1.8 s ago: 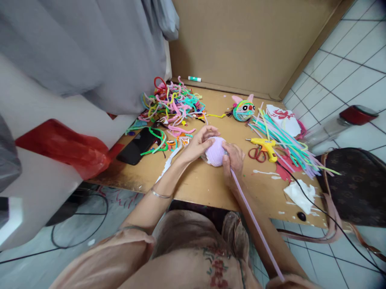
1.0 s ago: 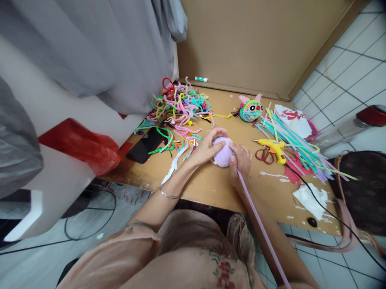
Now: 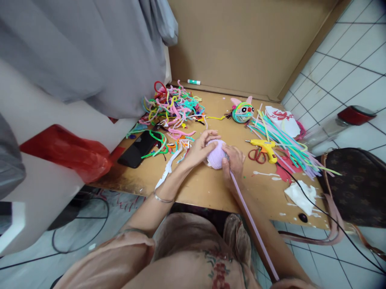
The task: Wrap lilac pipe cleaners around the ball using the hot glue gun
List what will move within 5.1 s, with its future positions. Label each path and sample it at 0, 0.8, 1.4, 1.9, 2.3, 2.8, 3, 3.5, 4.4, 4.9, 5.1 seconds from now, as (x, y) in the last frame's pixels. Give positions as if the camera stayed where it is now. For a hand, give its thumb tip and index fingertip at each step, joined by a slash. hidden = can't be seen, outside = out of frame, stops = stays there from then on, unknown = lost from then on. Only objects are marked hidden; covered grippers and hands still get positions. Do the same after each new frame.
long lilac pipe cleaner: (253, 224) (252, 225) (251, 226) (247, 222) (253, 226) (242, 215) (241, 214) (236, 200) (250, 205) (253, 196) (260, 188)
left hand: (218, 142)/(216, 135) (223, 146)/(217, 136) (221, 144)/(219, 137) (221, 146)/(221, 140) (221, 146)/(221, 144) (213, 145)/(217, 142) (213, 155)/(217, 142) (216, 162)/(218, 143) (217, 162)/(220, 147) (215, 163)/(217, 146) (216, 164)/(216, 146)
right hand: (224, 159)/(221, 148) (223, 159)/(220, 147) (225, 158)/(221, 148) (225, 158)/(221, 147) (222, 159)/(225, 144) (219, 154)/(223, 139) (215, 155)/(222, 138) (214, 156)/(223, 138) (212, 157)/(228, 136) (218, 157)/(221, 149) (220, 155)/(219, 160)

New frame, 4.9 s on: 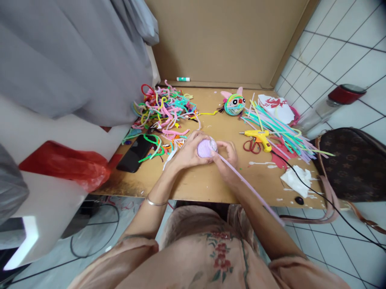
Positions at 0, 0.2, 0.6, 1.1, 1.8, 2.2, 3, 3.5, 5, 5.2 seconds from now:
long lilac pipe cleaner: (249, 186) (255, 177) (256, 171) (251, 156) (252, 180) (232, 198) (209, 204) (209, 203) (212, 204) (213, 204)
yellow hot glue gun: (259, 136) (259, 136) (259, 136) (258, 134) (265, 127) (233, 126) (225, 129) stops
left hand: (211, 159)/(210, 142) (212, 159)/(210, 142) (212, 158)/(211, 141) (206, 147)/(204, 133) (206, 151)/(205, 135) (203, 153)/(204, 135) stops
right hand: (212, 152)/(214, 144) (213, 151)/(213, 155) (213, 150)/(213, 153) (247, 135)/(255, 132) (258, 133)/(270, 131) (232, 134)/(236, 132) (227, 138)/(229, 135) stops

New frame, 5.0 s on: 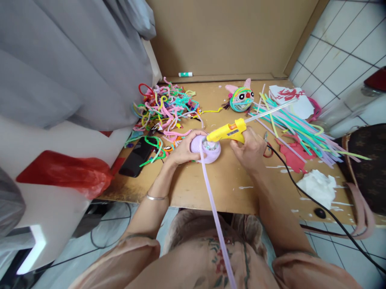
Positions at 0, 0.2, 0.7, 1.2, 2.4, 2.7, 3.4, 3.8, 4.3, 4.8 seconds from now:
long lilac pipe cleaner: (215, 214) (216, 214) (216, 214) (216, 214) (219, 215) (219, 207) (229, 214) (272, 154) (268, 137) (271, 139)
yellow hot glue gun: (229, 131) (229, 130) (229, 130) (229, 131) (263, 117) (273, 128) (266, 134) stops
right hand: (235, 140)/(234, 133) (236, 140)/(234, 134) (235, 140)/(234, 133) (236, 139)/(235, 136) (252, 127)/(261, 126) (268, 132)/(277, 134) (203, 167)/(198, 159) (215, 146)/(213, 146) (216, 146)/(218, 149) (217, 148)/(218, 151)

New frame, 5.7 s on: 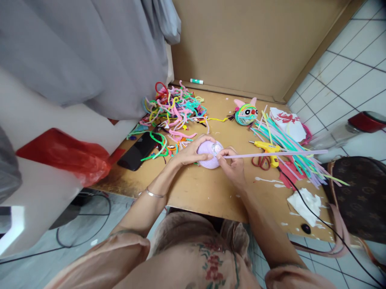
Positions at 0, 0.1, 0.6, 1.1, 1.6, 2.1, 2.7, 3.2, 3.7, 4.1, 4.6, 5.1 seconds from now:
long lilac pipe cleaner: (271, 154) (271, 153) (271, 155) (273, 157) (275, 180) (276, 181) (274, 184) (274, 183) (273, 184) (274, 181) stops

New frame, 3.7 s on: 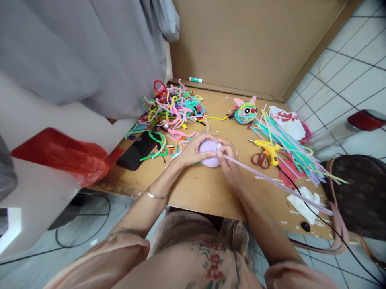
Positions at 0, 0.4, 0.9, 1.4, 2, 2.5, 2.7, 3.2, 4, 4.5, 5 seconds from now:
left hand: (216, 156)/(214, 142) (217, 155)/(215, 142) (217, 155)/(214, 143) (217, 155)/(213, 147) (217, 155)/(213, 148) (217, 156)/(213, 148) (214, 151)/(213, 148) (213, 148)/(213, 148) (217, 151)/(212, 146) stops
right hand: (219, 153)/(218, 155) (219, 153)/(218, 155) (219, 152)/(218, 155) (219, 152)/(218, 155) (220, 155)/(219, 156) (221, 156)/(222, 162) stops

